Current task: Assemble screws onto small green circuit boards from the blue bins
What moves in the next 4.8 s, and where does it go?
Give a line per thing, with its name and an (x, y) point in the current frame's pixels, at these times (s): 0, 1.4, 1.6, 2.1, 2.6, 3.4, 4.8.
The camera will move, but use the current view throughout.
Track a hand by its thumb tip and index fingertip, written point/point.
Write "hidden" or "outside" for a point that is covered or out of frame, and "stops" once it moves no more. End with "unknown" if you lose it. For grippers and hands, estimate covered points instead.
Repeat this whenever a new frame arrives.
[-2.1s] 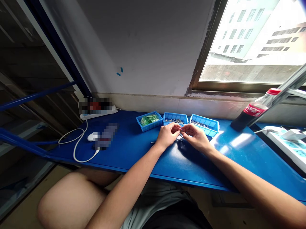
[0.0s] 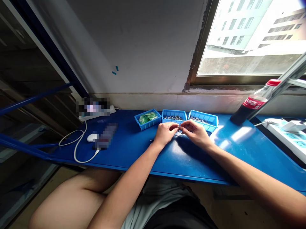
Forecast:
small dark screw: (179, 128) (178, 120) (172, 117) hidden hidden hidden hidden
left hand: (179, 128)/(181, 126) (173, 117)/(173, 116) (168, 115)/(170, 115) (164, 114)/(164, 111) (173, 117)/(172, 115) (172, 119)/(174, 116) (179, 128)/(185, 125)

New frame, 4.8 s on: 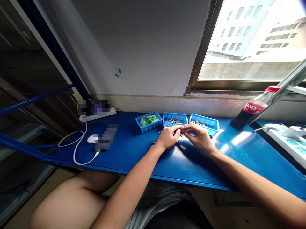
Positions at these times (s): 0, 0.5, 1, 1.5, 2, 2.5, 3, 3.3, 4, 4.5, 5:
small dark screw: (181, 130) (182, 130) (181, 131) (181, 130) (181, 129) (182, 129) (178, 130) (179, 129) (183, 127) (195, 119) hidden
left hand: (181, 131)/(187, 129) (182, 132)/(183, 119) (180, 131)/(185, 129) (181, 132)/(178, 131) (180, 128)/(174, 125) (181, 129)/(182, 128) (181, 127)/(177, 128) (181, 127)/(180, 127) (183, 130)/(185, 127) (183, 137)/(187, 134) (177, 136)/(183, 136)
right hand: (183, 132)/(182, 131) (183, 131)/(182, 127) (183, 132)/(182, 131) (182, 131)/(182, 128) (182, 131)/(181, 131) (182, 131)/(181, 132) (180, 135)/(179, 133) (180, 133)/(178, 131) (183, 130)/(185, 131) (192, 121)/(191, 124) (188, 123)/(187, 128)

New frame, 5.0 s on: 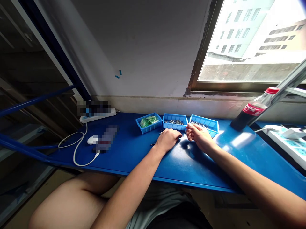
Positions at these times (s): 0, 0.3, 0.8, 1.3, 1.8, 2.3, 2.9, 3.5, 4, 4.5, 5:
left hand: (177, 137)/(183, 137) (175, 134)/(181, 134) (179, 132)/(182, 130) (182, 132)/(182, 127) (179, 133)/(182, 124) (181, 135)/(184, 125) (182, 132)/(182, 129) (182, 130)/(177, 130) (183, 131)/(183, 130) (183, 131)/(184, 129) (182, 131)/(178, 130)
right hand: (188, 124)/(187, 129) (186, 128)/(185, 132) (181, 134)/(182, 135) (183, 134)/(182, 130) (180, 135)/(180, 133) (183, 132)/(184, 134) (181, 133)/(180, 134) (180, 135)/(178, 134) (182, 135)/(177, 134) (183, 132)/(179, 136) (181, 135)/(176, 134)

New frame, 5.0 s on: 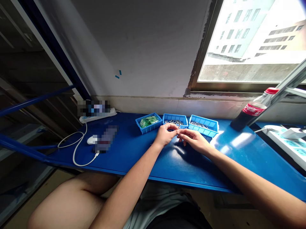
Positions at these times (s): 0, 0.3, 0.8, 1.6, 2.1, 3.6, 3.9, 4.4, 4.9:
small dark screw: (179, 130) (182, 128) (183, 128) (190, 122) hidden hidden hidden hidden hidden
left hand: (182, 131)/(178, 130) (182, 130)/(183, 129) (181, 131)/(185, 128) (177, 136)/(181, 134) (175, 134)/(182, 133) (181, 136)/(180, 126) (181, 133)/(180, 126) (181, 131)/(181, 129) (182, 131)/(177, 132)
right hand: (180, 135)/(176, 134) (182, 133)/(178, 134) (183, 132)/(181, 133) (190, 123)/(186, 126) (187, 126)/(184, 129) (181, 133)/(182, 134) (182, 131)/(185, 134) (181, 132)/(180, 134) (181, 134)/(179, 134)

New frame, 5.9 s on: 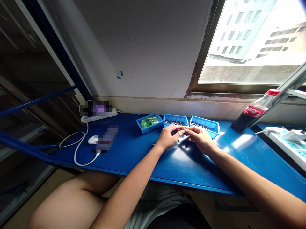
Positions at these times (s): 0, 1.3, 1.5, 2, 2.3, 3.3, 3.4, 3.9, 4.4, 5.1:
small dark screw: (185, 128) (182, 128) (182, 128) (194, 119) (197, 120) hidden hidden hidden hidden hidden
left hand: (184, 132)/(185, 128) (183, 131)/(185, 131) (182, 131)/(186, 130) (185, 142)/(187, 140) (180, 140)/(186, 140) (180, 129)/(182, 126) (181, 129)/(182, 126) (182, 131)/(186, 131) (180, 136)/(182, 122) (181, 132)/(178, 120)
right hand: (185, 131)/(185, 132) (183, 133)/(180, 135) (182, 134)/(181, 135) (192, 124)/(191, 124) (196, 122)/(194, 125) (181, 136)/(182, 133) (180, 137)/(182, 133) (183, 133)/(184, 132) (182, 133)/(182, 134) (182, 134)/(181, 136)

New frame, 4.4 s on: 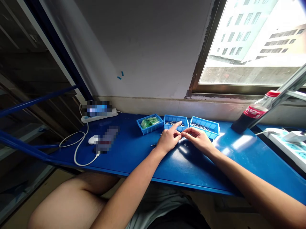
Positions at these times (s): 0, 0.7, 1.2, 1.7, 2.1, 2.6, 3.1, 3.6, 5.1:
left hand: (181, 136)/(182, 122) (182, 133)/(178, 121) (183, 132)/(182, 132) (186, 134)/(182, 133) (185, 131)/(186, 131) (184, 133)/(186, 130) (185, 132)/(179, 133) (184, 131)/(186, 130) (176, 135)/(179, 131)

